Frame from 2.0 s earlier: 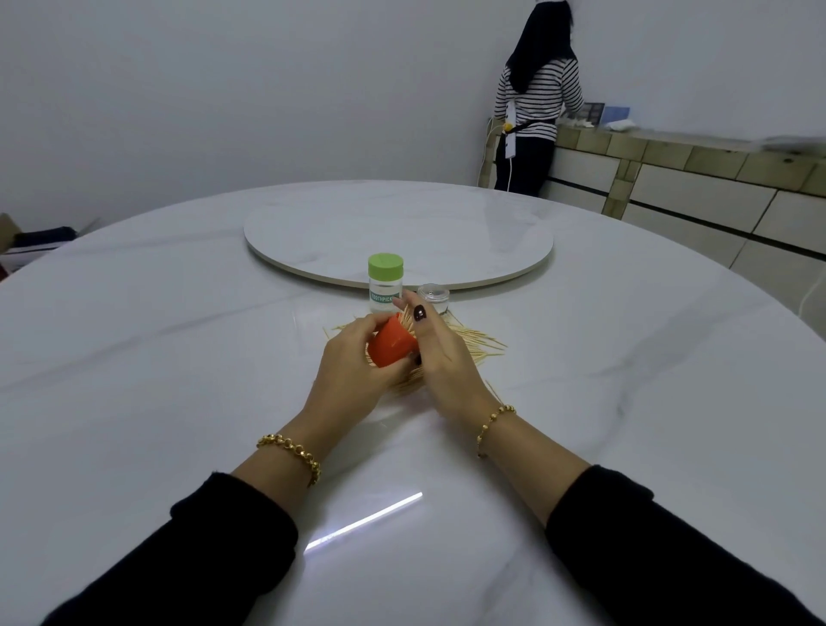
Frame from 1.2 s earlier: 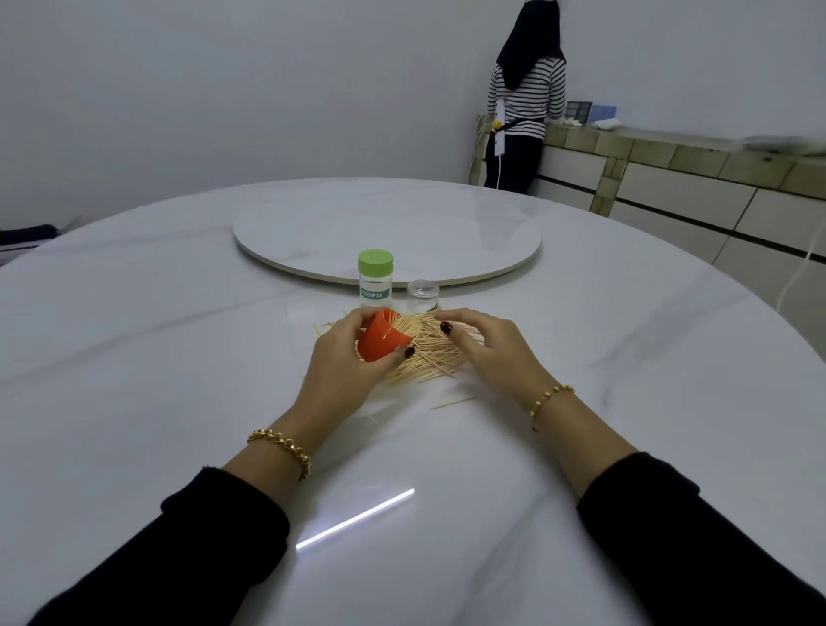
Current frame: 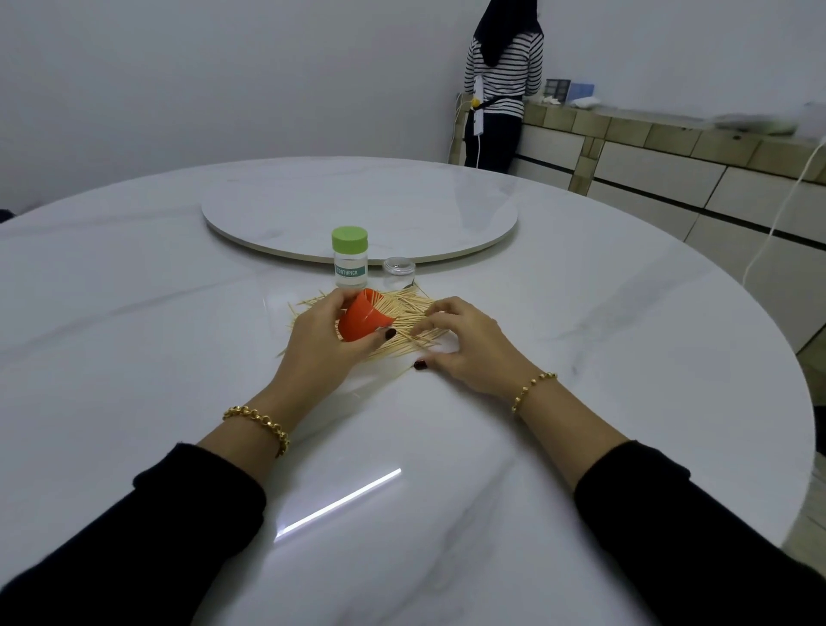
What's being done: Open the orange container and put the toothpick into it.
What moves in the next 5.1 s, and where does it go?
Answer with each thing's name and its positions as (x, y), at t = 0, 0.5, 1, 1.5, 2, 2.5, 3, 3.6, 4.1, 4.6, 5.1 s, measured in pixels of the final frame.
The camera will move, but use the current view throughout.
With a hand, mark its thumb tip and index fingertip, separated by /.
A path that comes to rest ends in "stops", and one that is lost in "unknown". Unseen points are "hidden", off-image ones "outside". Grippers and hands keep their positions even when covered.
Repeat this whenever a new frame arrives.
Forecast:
small bunch of toothpicks: hidden hidden (397, 311) (403, 285) (379, 295) (371, 299) hidden hidden hidden hidden hidden
small bunch of toothpicks: hidden hidden hidden hidden hidden hidden hidden hidden (415, 309) (421, 289) (405, 280)
right hand: (411, 361)/(409, 331) (399, 334)/(391, 318) (407, 315)/(400, 315) (426, 285)/(414, 285) (414, 289)/(386, 293) (411, 289)/(383, 244) (368, 302)/(361, 243) (431, 296)/(428, 290) (427, 307)/(423, 309) (446, 289)/(436, 299) (431, 280)/(419, 282)

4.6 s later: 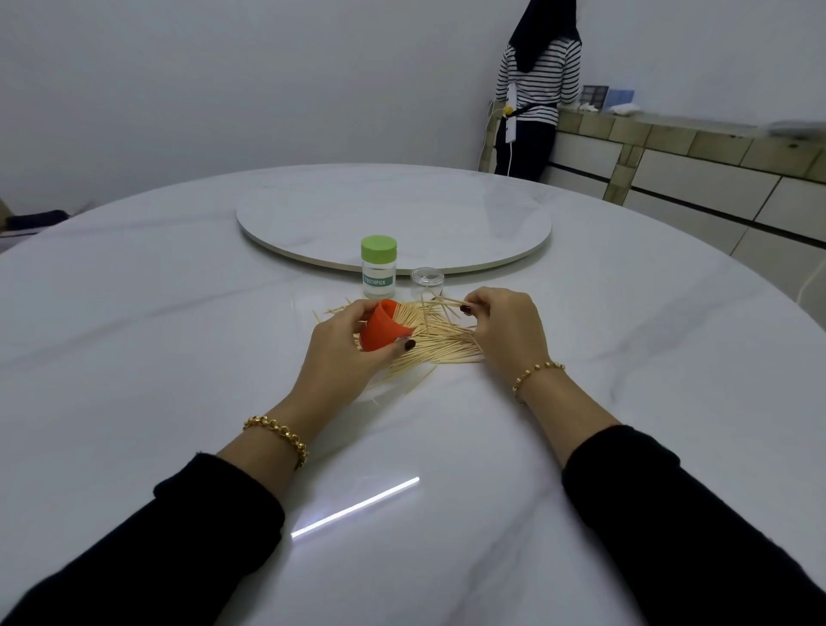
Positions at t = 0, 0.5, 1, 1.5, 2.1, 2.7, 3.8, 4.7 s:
small bunch of toothpicks: (449, 302) (434, 293) (417, 310) (401, 316) (420, 304) hidden hidden hidden
right hand: (476, 303)/(465, 312) (460, 294)/(448, 296) (446, 307)/(428, 307) (427, 300)/(410, 292) (455, 274)/(445, 285) (384, 319)/(374, 280) (474, 328)/(462, 331) (471, 320)/(467, 326)

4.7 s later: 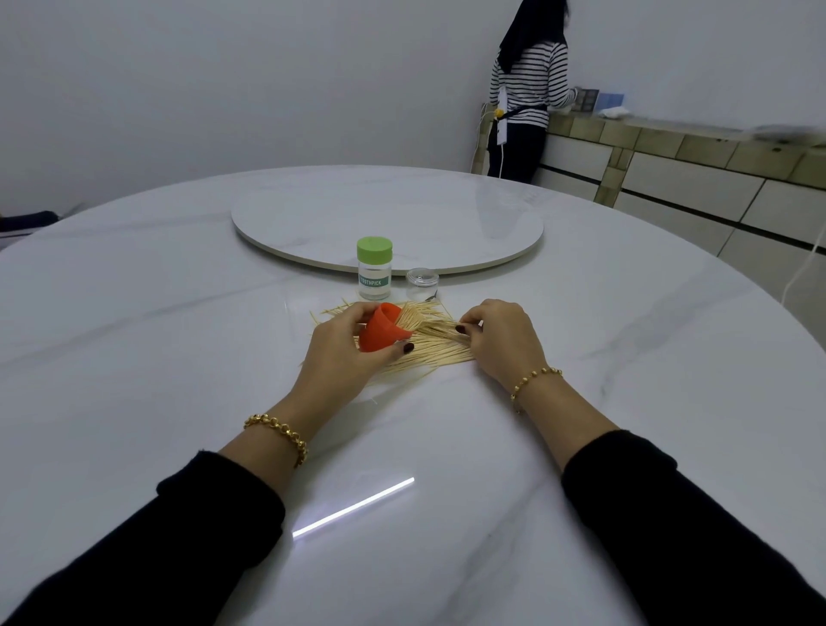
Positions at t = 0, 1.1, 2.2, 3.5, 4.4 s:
small bunch of toothpicks: (445, 325) (415, 309) (408, 315) (405, 322) (400, 314)
left hand: (410, 343)/(386, 303) (410, 344)/(390, 305) (409, 341)/(388, 297) (415, 347)/(402, 306) (410, 341)/(394, 304)
right hand: (466, 319)/(461, 326) (452, 303)/(441, 307) (434, 302)/(411, 293) (416, 310)/(402, 284) (416, 310)/(397, 280)

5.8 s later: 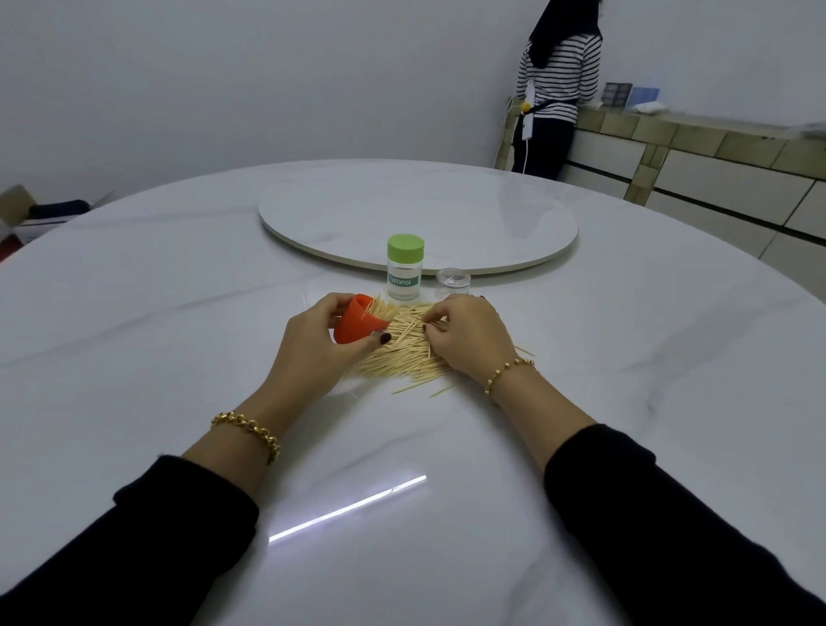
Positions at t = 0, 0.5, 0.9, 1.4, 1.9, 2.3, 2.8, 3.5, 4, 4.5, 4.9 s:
orange container: (357, 320) (360, 323) (364, 323) (373, 328) (374, 326) (370, 324) (360, 315) (360, 317) (371, 324) (379, 329) (373, 326)
small bunch of toothpicks: (416, 324) (416, 318) (420, 282) (431, 246) (401, 301) (399, 300) (379, 298) (375, 301) hidden hidden hidden
left hand: (386, 333)/(362, 294) (388, 335)/(364, 294) (390, 337)/(368, 295) (400, 342)/(381, 300) (399, 340)/(381, 300) (396, 336)/(378, 297) (384, 325)/(363, 291) (380, 331)/(365, 300) (398, 340)/(378, 300) (405, 346)/(384, 302) (400, 342)/(380, 300)
right hand: (428, 318)/(422, 316) (428, 313)/(428, 320) (427, 289)/(428, 291) (422, 259)/(413, 261) (402, 270)/(383, 267) (416, 270)/(396, 253) (404, 286)/(384, 260) (389, 293)/(379, 265) (446, 375)/(442, 339) (438, 354)/(433, 339) (432, 339)/(432, 343)

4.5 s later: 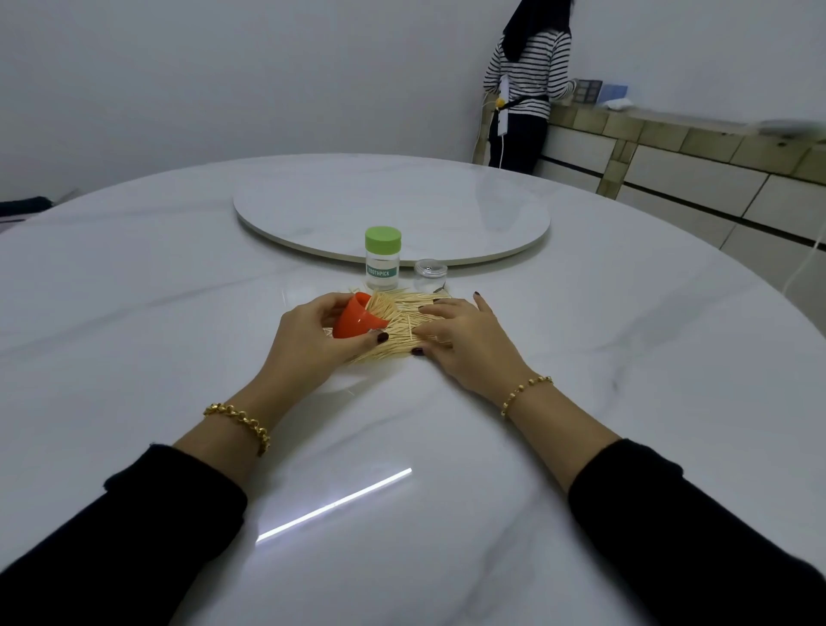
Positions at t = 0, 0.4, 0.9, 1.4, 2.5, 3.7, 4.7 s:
orange container: (357, 318) (351, 314) (351, 314) (373, 323) (377, 325) (374, 320) (364, 317)
small bunch of toothpicks: hidden (409, 326) (429, 293) (446, 259) (412, 283) (394, 307) (385, 305)
left hand: (384, 333)/(362, 292) (378, 329)/(358, 289) (379, 326)/(359, 288) (398, 341)/(382, 296) (400, 340)/(381, 297) (398, 337)/(384, 293) (391, 333)/(370, 287)
right hand: (416, 341)/(411, 327) (410, 327)/(410, 330) (435, 294)/(424, 297) (445, 264)/(429, 270) (415, 286)/(399, 284) (418, 284)/(396, 278) (444, 284)/(442, 292)

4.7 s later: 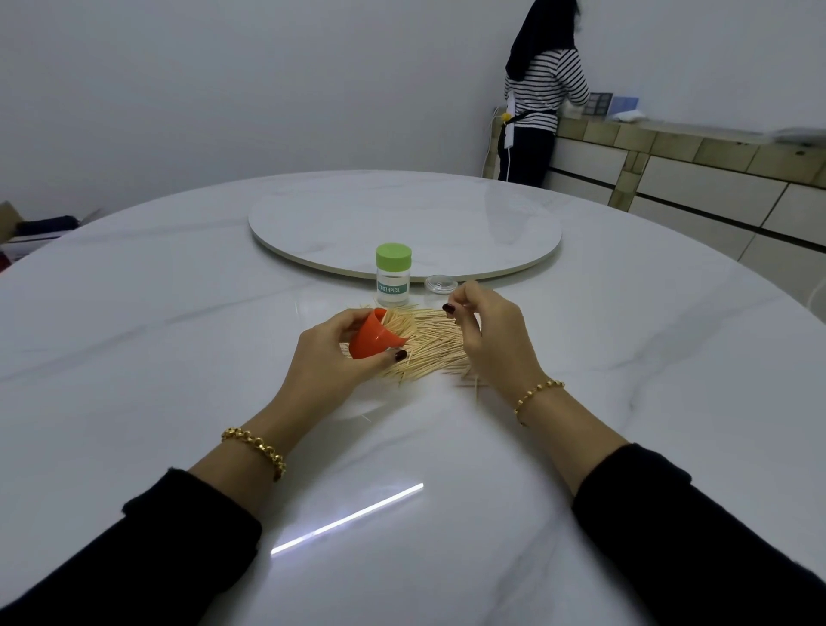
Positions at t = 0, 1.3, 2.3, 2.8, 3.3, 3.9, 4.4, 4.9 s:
orange container: (374, 336) (374, 336) (378, 338) (381, 340) (380, 341) (381, 342) stops
small bunch of toothpicks: hidden hidden hidden hidden (435, 349) (450, 320) (449, 279) (414, 325)
left hand: (401, 351)/(380, 305) (397, 352)/(380, 308) (404, 355)/(389, 310) (405, 357)/(391, 311) (404, 358)/(389, 312) (408, 360)/(393, 314) (416, 368)/(404, 321) (412, 366)/(400, 320)
right hand: (454, 302)/(452, 310) (447, 316)/(441, 290) (496, 381)/(462, 352) (464, 379)/(455, 341) (442, 351)/(434, 348) (452, 315)/(446, 314) (449, 273)/(434, 277) (429, 300)/(417, 293)

